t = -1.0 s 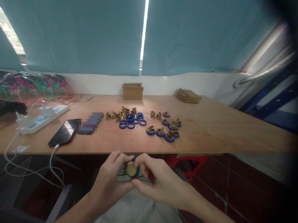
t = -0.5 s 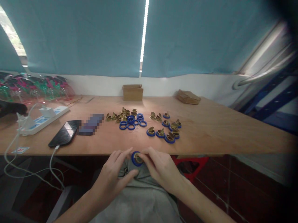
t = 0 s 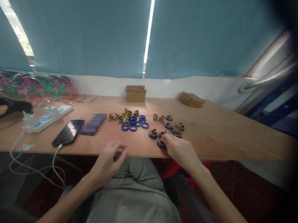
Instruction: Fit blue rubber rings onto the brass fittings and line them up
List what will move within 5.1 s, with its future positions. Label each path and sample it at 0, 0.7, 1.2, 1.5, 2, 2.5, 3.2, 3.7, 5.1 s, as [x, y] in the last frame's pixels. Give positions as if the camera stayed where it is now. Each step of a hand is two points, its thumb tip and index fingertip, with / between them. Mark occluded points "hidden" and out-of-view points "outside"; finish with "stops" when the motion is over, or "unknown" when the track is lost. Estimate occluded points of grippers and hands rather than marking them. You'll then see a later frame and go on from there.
brass fitting with hinged lid: [121, 119] [119, 127] [117, 133] [129, 161] [141, 172] [141, 173] [139, 174] [139, 175] [138, 167]
blue rubber ring: [126, 125] [128, 125] [129, 125] [130, 126] [142, 172] [140, 170] [137, 171] [138, 173] [137, 165]
left hand: [125, 150]/[126, 149] [125, 119]/[124, 115] [122, 136]/[119, 133] [137, 164]/[132, 155] [146, 185]/[145, 165] [140, 175]/[141, 157] [135, 171]/[140, 160] [136, 169]/[141, 159] [136, 169]/[139, 156]
right hand: [164, 139]/[164, 142] [132, 132]/[132, 131] [125, 126]/[125, 121] [138, 125]/[132, 125] [146, 164]/[138, 165] [145, 162]/[140, 164] [144, 166]/[145, 172] [144, 169]/[145, 175] [143, 167]/[136, 163]

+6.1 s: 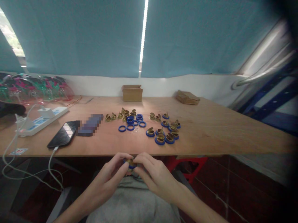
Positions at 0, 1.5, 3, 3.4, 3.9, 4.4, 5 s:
brass fitting with hinged lid: [132, 163] [120, 158] [119, 156] stops
blue rubber ring: [132, 165] [120, 159] [119, 157] stops
left hand: [129, 163]/[134, 160] [124, 165]/[120, 153] [124, 163]/[118, 150] stops
right hand: [136, 168]/[132, 168] [131, 128]/[131, 127] [127, 132]/[127, 128] [127, 132]/[127, 128] [127, 131]/[128, 127] [128, 128]/[128, 124] [129, 125]/[129, 121]

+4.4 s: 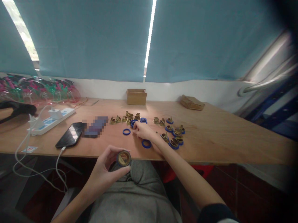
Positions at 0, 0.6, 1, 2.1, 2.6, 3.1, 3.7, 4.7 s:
brass fitting with hinged lid: [123, 158] [124, 159] [123, 158] [122, 158] [123, 158] [122, 157] [125, 160] [137, 176]
blue rubber ring: [123, 159] [124, 160] [123, 158] [122, 159] [123, 159] [122, 158] [125, 160] [135, 178]
left hand: [129, 166]/[124, 154] [129, 167]/[123, 154] [129, 166]/[123, 154] [128, 166]/[123, 154] [128, 166]/[122, 153] [127, 166]/[122, 152] [129, 168]/[126, 153] [131, 179]/[140, 172]

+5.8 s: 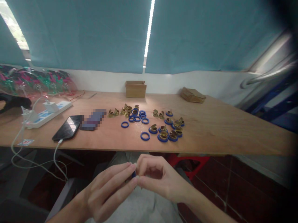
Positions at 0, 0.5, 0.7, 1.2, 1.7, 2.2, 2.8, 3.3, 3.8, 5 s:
brass fitting with hinged lid: hidden hidden hidden [141, 179] [138, 174] [138, 174] [136, 174] [138, 167] [135, 167] [130, 134]
blue rubber ring: [134, 175] [137, 179] [139, 182] [139, 179] [135, 174] [136, 174] [135, 174] [136, 168] [137, 166] [130, 136]
right hand: [136, 182]/[143, 186] [138, 188]/[145, 188] [139, 192]/[146, 191] [141, 179]/[144, 182] [138, 161]/[147, 176] [138, 162]/[148, 176] [137, 161]/[147, 175] [143, 159]/[146, 173] [137, 172]/[143, 179] [147, 138]/[145, 136]

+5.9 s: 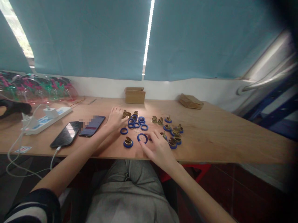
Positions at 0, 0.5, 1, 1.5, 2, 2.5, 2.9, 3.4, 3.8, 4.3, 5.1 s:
blue rubber ring: [142, 138] [137, 156] [137, 171] [135, 172] [134, 172] [134, 164] [136, 169] [138, 173] [136, 171] [135, 172] [136, 175]
brass fitting with hinged lid: hidden [125, 159] [131, 171] [136, 171] [134, 171] [134, 163] [136, 168] [138, 173] [136, 170] [135, 172] [135, 178]
left hand: [128, 115]/[127, 110] [128, 162]/[127, 153] [137, 182]/[137, 165] [134, 182]/[138, 158] [131, 171]/[133, 147] [131, 166]/[132, 151] [134, 171]/[138, 157] [137, 178]/[142, 165] [136, 175]/[138, 160] [137, 178]/[138, 161] [133, 171]/[134, 174]
right hand: [143, 141]/[143, 136] [139, 162]/[139, 149] [141, 178]/[138, 163] [138, 180]/[133, 164] [139, 180]/[137, 160] [140, 164]/[142, 178] [141, 168]/[144, 180] [141, 165]/[140, 177] [139, 176]/[132, 169] [138, 180]/[133, 171] [142, 175]/[138, 179]

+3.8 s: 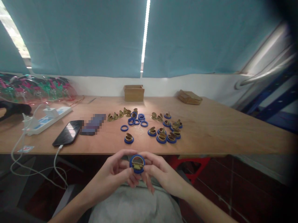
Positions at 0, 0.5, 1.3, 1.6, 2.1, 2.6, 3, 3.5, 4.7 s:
blue rubber ring: [137, 164] [137, 165] [137, 168] [132, 162] [130, 157] [127, 155] [128, 154] [132, 160] [135, 170]
brass fitting with hinged lid: [137, 164] [137, 166] [137, 171] [133, 160] [130, 155] [127, 153] [128, 153] [132, 160] [134, 170]
left hand: [138, 168]/[139, 155] [139, 171]/[139, 155] [135, 164]/[136, 168] [135, 164]/[138, 159] [132, 162]/[131, 147] [130, 160]/[130, 147] [129, 160]/[129, 146] [135, 171]/[133, 152] [136, 176]/[137, 166]
right hand: [141, 169]/[134, 162] [140, 173]/[134, 165] [143, 168]/[140, 172] [141, 169]/[134, 166] [143, 138]/[142, 139] [143, 157]/[138, 150] [147, 156]/[140, 155] [147, 155]/[150, 158] [137, 175]/[142, 177]

